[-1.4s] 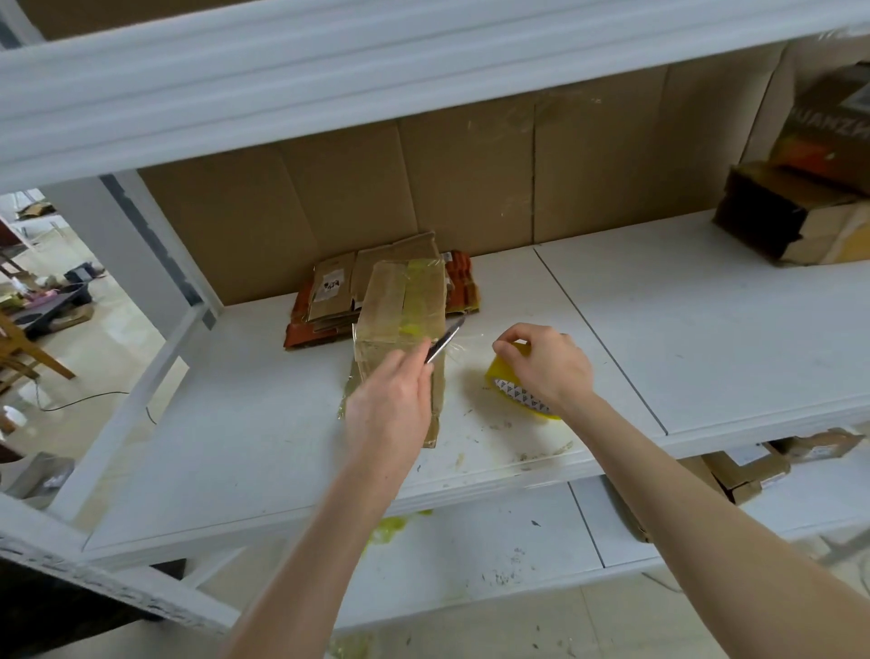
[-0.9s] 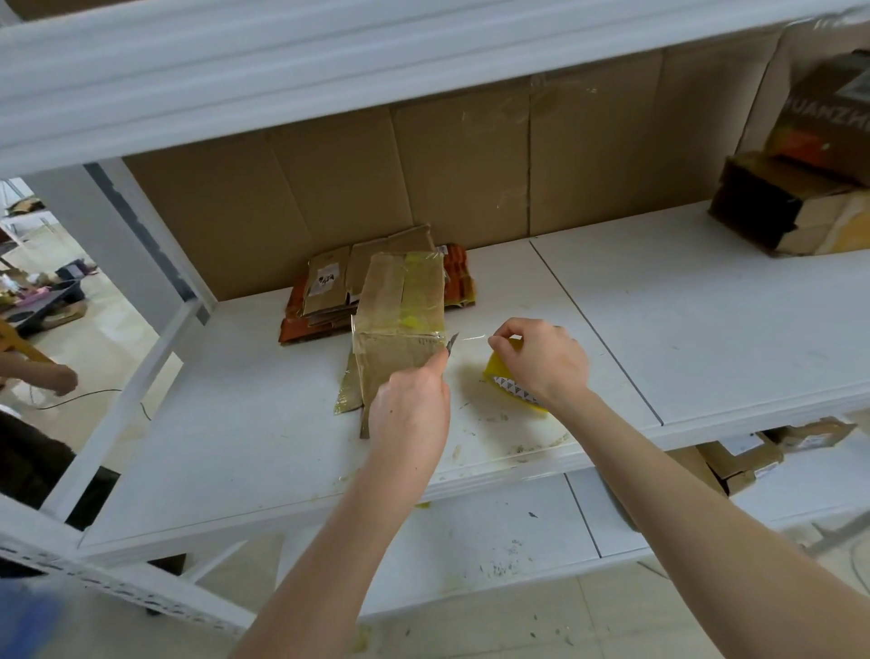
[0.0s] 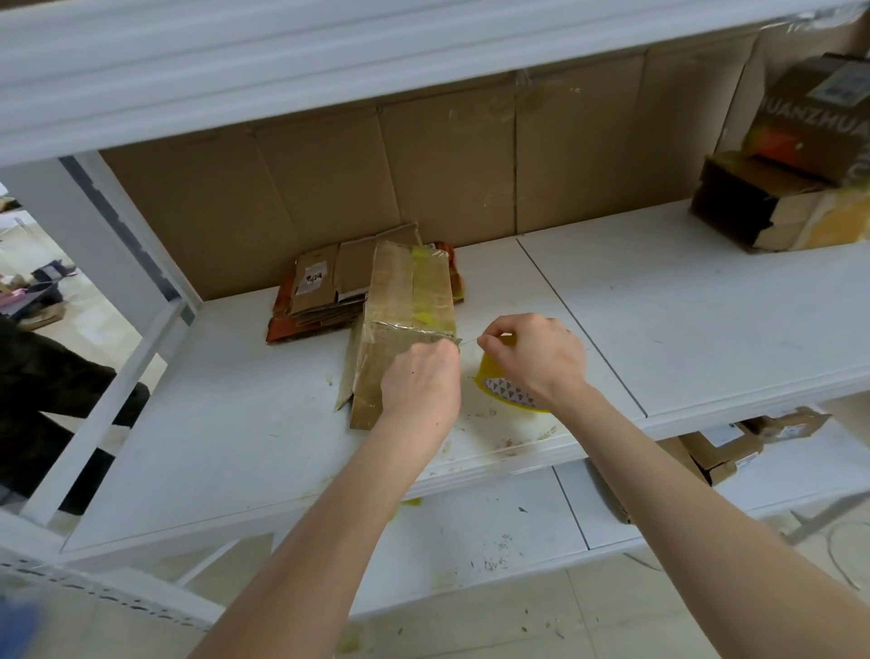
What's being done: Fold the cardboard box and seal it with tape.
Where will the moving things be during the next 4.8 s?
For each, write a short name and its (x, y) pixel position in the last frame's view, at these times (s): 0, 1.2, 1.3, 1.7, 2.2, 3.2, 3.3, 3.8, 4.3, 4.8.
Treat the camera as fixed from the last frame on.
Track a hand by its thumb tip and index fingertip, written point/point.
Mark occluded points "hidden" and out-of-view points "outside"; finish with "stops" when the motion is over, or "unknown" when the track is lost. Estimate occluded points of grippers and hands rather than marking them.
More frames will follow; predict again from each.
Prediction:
small tape-covered cardboard box: (404, 322) (404, 322) (404, 322) (404, 322) (387, 327) (404, 320) (404, 320) (404, 320) (411, 324) (399, 332)
yellow tape roll: (510, 379) (487, 342) (503, 340) (513, 342) (475, 334) (536, 330) (537, 331) (532, 317) (550, 357) (550, 357)
thin black knife: (458, 344) (423, 362) (439, 359) (317, 349) (275, 410) stops
left hand: (426, 360)/(447, 345) (411, 373)/(430, 353) (431, 370)/(450, 352) (311, 370)/(317, 349) (406, 323)/(416, 290) (508, 278)/(510, 273) (505, 276)/(515, 268) (502, 285)/(487, 291) (381, 338)/(381, 301) (376, 341)/(358, 312)
right hand: (485, 330)/(482, 341) (483, 309)/(487, 294) (499, 305)/(504, 291) (512, 307)/(519, 293) (472, 303)/(474, 289) (533, 303)/(530, 287) (533, 304)/(529, 286) (518, 320)/(528, 271) (438, 322)/(448, 288) (417, 333)/(430, 302)

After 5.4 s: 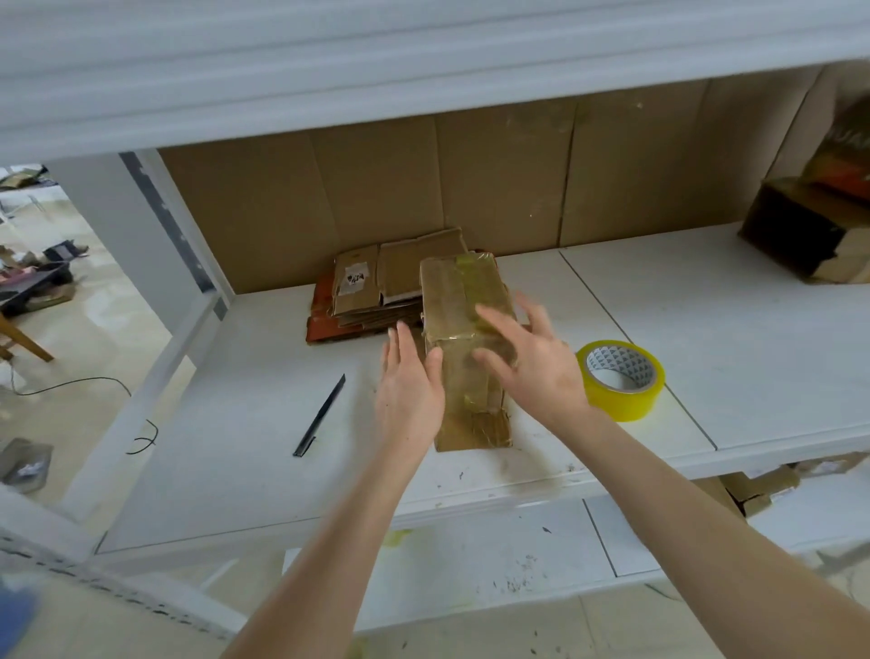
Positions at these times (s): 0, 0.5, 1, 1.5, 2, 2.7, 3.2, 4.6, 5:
small tape-covered cardboard box: (465, 342) (442, 356) (465, 352) (469, 337) (501, 357) (496, 348) (513, 347) (497, 355) (497, 355)
yellow tape roll: (620, 379) (620, 379) (620, 379) (620, 379) (620, 379) (618, 378) (618, 335) (626, 364) (592, 357)
left hand: (431, 342)/(403, 312) (468, 339)/(395, 300) (490, 378)/(461, 287) (435, 358)/(445, 357) (478, 334)/(452, 305) (515, 385)/(509, 323) (559, 364)/(519, 286) (398, 366)/(410, 374) (410, 364)/(419, 374)
right hand: (480, 348)/(481, 311) (515, 303)/(493, 300) (523, 293)/(521, 302) (497, 300)/(508, 288) (515, 320)/(533, 354) (594, 406)/(604, 386) (605, 331)/(605, 332) (598, 338)/(600, 328) (573, 335)/(580, 338)

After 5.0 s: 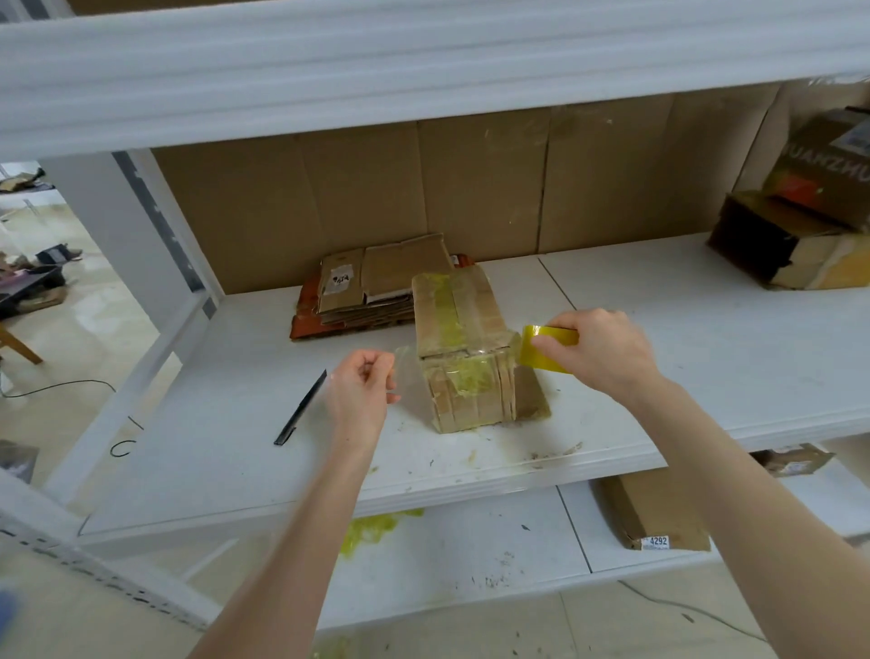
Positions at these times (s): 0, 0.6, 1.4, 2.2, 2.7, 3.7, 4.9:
yellow tape roll: (548, 348) (539, 355) (567, 358) (533, 369) (534, 382) (596, 370) (599, 391)
thin black knife: (300, 408) (300, 408) (300, 408) (300, 408) (317, 393) (506, 335) (540, 366)
left hand: (383, 355)/(391, 364) (404, 350)/(419, 331) (435, 376)/(476, 331) (441, 358)/(435, 306) (298, 417)/(302, 410) (482, 352)/(477, 348) (503, 401)/(513, 363)
right hand: (534, 328)/(543, 332) (523, 341)/(531, 351) (543, 345)/(542, 331) (511, 353)/(508, 338) (524, 367)/(512, 351) (548, 353)/(544, 333) (548, 342)/(547, 349)

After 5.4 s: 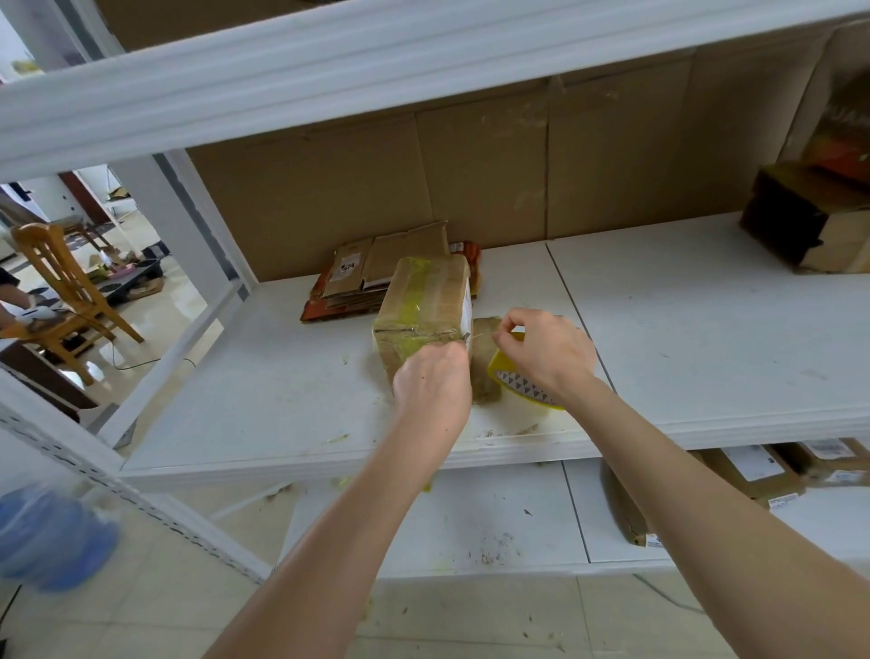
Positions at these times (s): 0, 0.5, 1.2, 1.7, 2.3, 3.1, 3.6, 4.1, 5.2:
yellow tape roll: (522, 376) (515, 373) (538, 378) (542, 364) (521, 347) (534, 327) (572, 356) (586, 344) (570, 366)
thin black knife: hidden hidden (464, 349) (481, 353) (373, 347) (369, 370) stops
left hand: (440, 359)/(458, 350) (438, 375)/(457, 360) (438, 367)/(456, 349) (457, 352)/(458, 351) (350, 323)/(352, 311) (433, 321)/(450, 305) (540, 291)/(525, 280) (558, 299)/(564, 305) (420, 337)/(377, 304)
right hand: (500, 323)/(502, 335) (505, 334)/(506, 342) (529, 325)/(524, 335) (540, 320)/(544, 314) (513, 306)/(519, 303) (513, 303)/(529, 287) (565, 308)/(563, 309) (579, 322)/(586, 288) (440, 338)/(477, 296)

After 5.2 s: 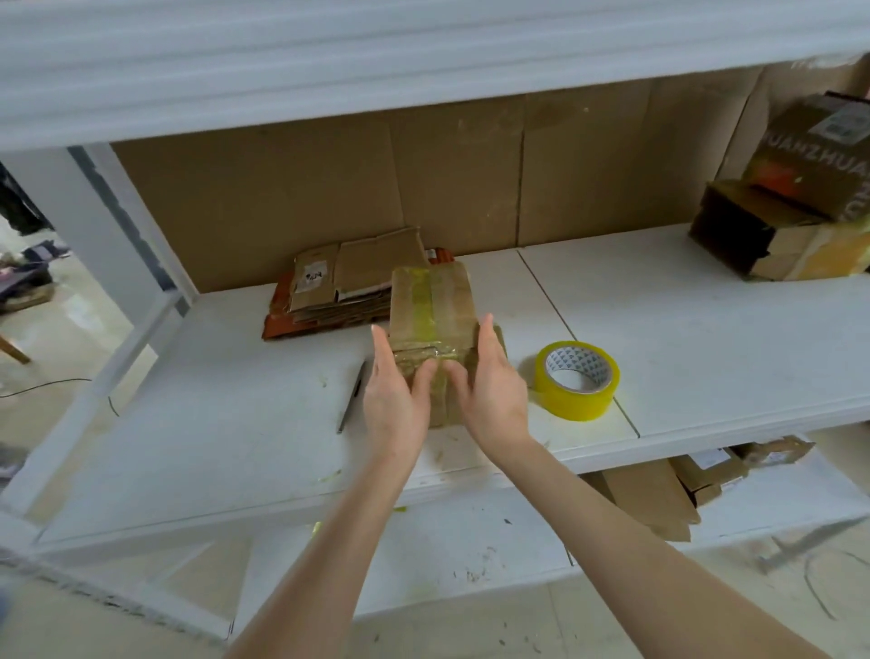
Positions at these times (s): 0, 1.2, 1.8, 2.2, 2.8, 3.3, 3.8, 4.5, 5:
small tape-covered cardboard box: (434, 340) (435, 343) (472, 241) (638, 216) (744, 201) (718, 233) (714, 226) stops
thin black knife: (351, 398) (351, 398) (351, 398) (351, 398) (351, 398) (351, 398) (351, 398) (351, 398) (317, 376)
left hand: (428, 357)/(374, 321) (405, 339)/(385, 317) (453, 285)/(431, 235) (569, 257)/(587, 224) (753, 224)/(712, 193) (734, 262)/(702, 250) (652, 298)/(641, 270) (389, 366)/(386, 347) (304, 394)/(305, 380)
right hand: (450, 357)/(485, 311) (459, 344)/(471, 314) (496, 279)/(520, 247) (738, 172)/(682, 213) (802, 222)/(811, 207) (772, 267)/(777, 251) (682, 293)/(673, 269) (436, 357)/(429, 343) (388, 374)/(380, 365)

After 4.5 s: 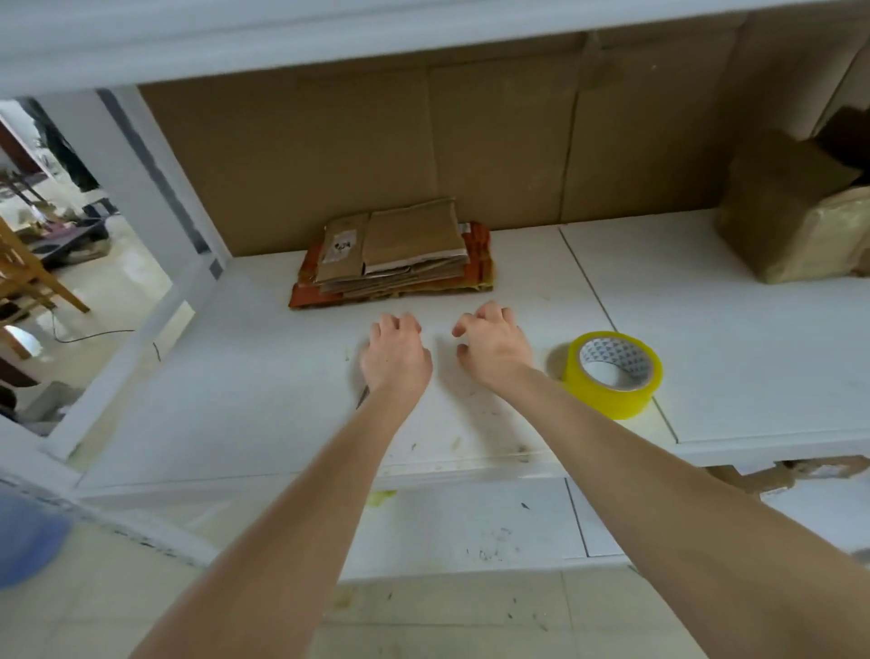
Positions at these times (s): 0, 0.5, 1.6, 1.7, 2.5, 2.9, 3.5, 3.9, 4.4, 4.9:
thin black knife: (363, 395) (339, 350) hidden hidden (234, 365) stops
cardboard box with white edges and label: (391, 242) (391, 242) (396, 233) (396, 226) (435, 294) (411, 332) (399, 325) (393, 338) (395, 333) (407, 344)
left hand: (413, 345)/(411, 324) (327, 367)/(328, 352) (340, 253)/(329, 249) (337, 250)/(329, 250) (334, 287)/(335, 274) (323, 310)/(308, 273) (312, 301)/(274, 252) (340, 330)/(328, 273) (325, 295)/(285, 230) (353, 298)/(357, 266)
right hand: (463, 339)/(456, 324) (412, 353)/(404, 342) (446, 230)/(446, 244) (451, 220)/(449, 238) (488, 279)/(519, 262) (439, 313)/(497, 264) (436, 312)/(508, 257) (414, 333)/(462, 246) (426, 291)/(428, 293) (424, 287)/(437, 258)

